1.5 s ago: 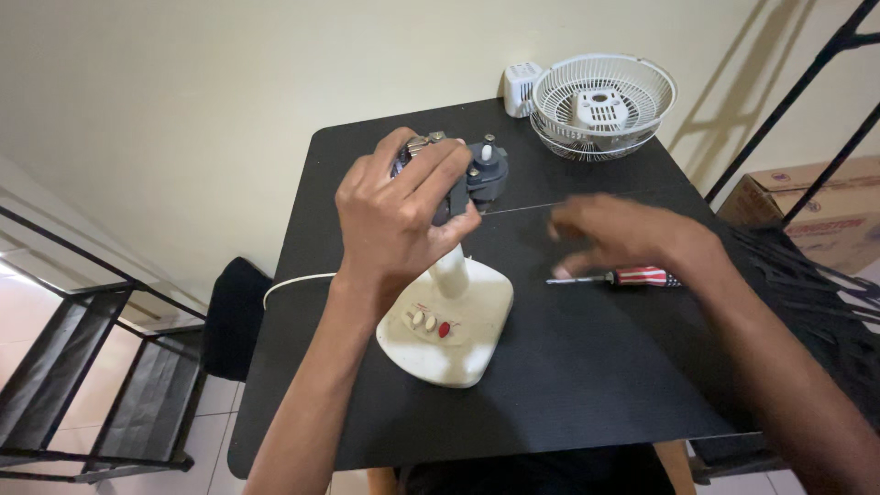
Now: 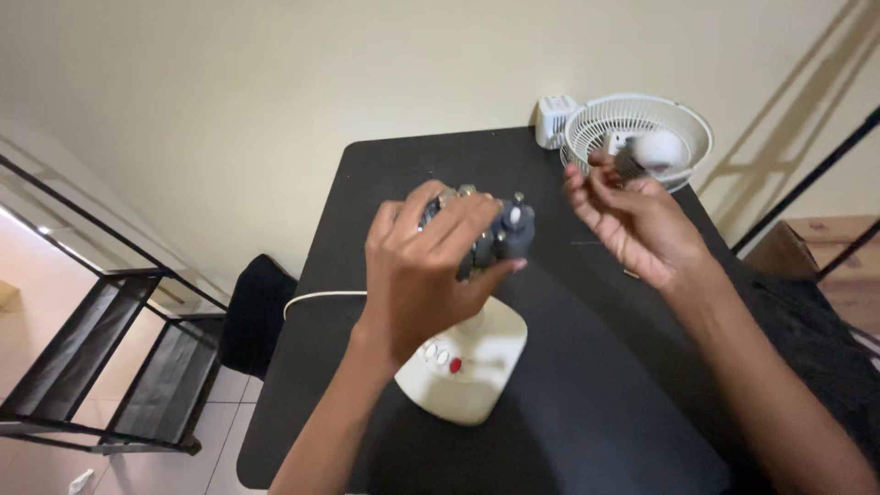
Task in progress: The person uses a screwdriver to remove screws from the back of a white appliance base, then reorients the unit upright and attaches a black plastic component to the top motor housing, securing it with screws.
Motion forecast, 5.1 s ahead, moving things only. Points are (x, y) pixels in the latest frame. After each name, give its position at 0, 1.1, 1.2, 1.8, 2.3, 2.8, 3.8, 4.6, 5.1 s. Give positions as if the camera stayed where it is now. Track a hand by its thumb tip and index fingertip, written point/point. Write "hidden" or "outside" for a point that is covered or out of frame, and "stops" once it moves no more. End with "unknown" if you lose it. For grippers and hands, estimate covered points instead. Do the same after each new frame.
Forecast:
American flag screwdriver: (634, 161) outside outside outside (527, 14) (525, 15) outside (494, 6) (494, 6)
white desk fan body with motor: (462, 313) (460, 300) (459, 301) (455, 298) (450, 299) (452, 304) stops
left hand: (522, 263)/(491, 214) (514, 268)/(479, 221) (514, 269)/(472, 232) (514, 261)/(475, 236) (510, 265)/(486, 229) (516, 269)/(489, 231) (519, 273)/(487, 239) (517, 267)/(490, 233) (518, 266)/(492, 233)
right hand: (599, 175)/(586, 159) outside/(528, 5) (587, 8)/(523, 15) (575, 3)/(511, 29) (547, 22)/outside (499, 72)/(505, 3) outside outside outside

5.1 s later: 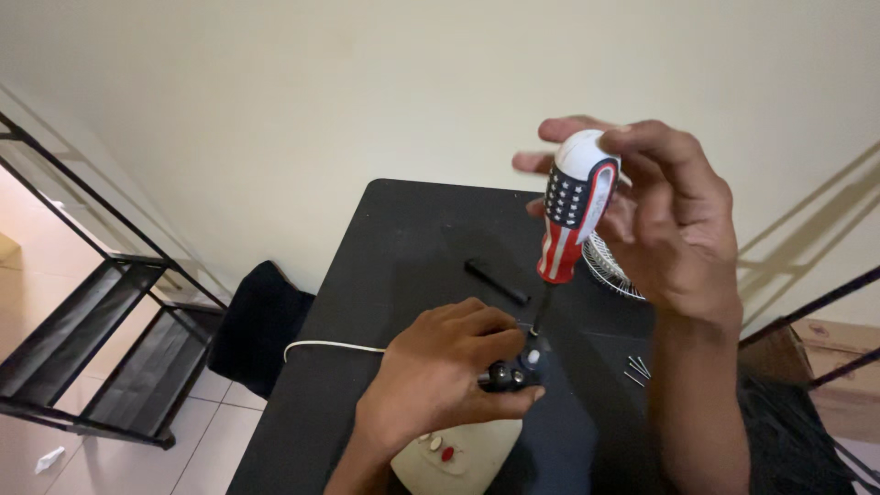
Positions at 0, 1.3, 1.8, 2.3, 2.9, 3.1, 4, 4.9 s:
American flag screwdriver: (567, 228) (584, 218) (583, 222) (603, 226) (576, 235) (628, 216) (612, 244) (619, 259)
left hand: (535, 393)/(516, 352) (538, 399)/(513, 357) (535, 395)/(508, 358) (538, 394)/(516, 356) (535, 392)/(510, 350) (537, 391)/(514, 345) (538, 383)/(503, 337) (545, 378)/(512, 338)
right hand: (618, 196)/(614, 140) (609, 197)/(619, 128) (609, 210)/(622, 123) (640, 217)/(644, 152) (644, 221)/(630, 155) (704, 188)/(717, 96) (698, 216)/(697, 128) (717, 245)/(730, 149)

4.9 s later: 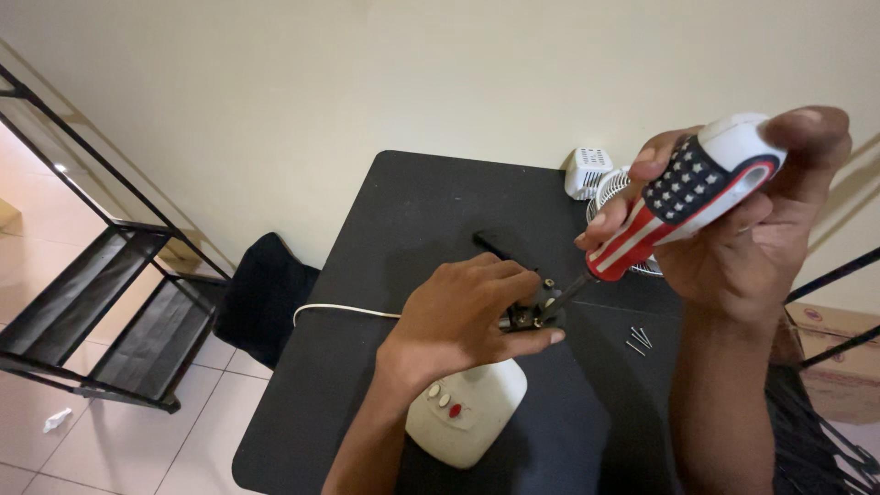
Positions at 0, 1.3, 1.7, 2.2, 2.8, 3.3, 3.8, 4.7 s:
American flag screwdriver: (649, 220) (634, 220) (623, 245) (620, 231) (624, 226) (633, 223) (620, 232) (626, 240)
right hand: (753, 205)/(775, 107) (690, 232)/(702, 128) (723, 225)/(709, 144) (686, 176)/(664, 135) (707, 180)/(689, 119) (698, 220)/(687, 136) (729, 220)/(689, 151) (718, 215)/(696, 148)

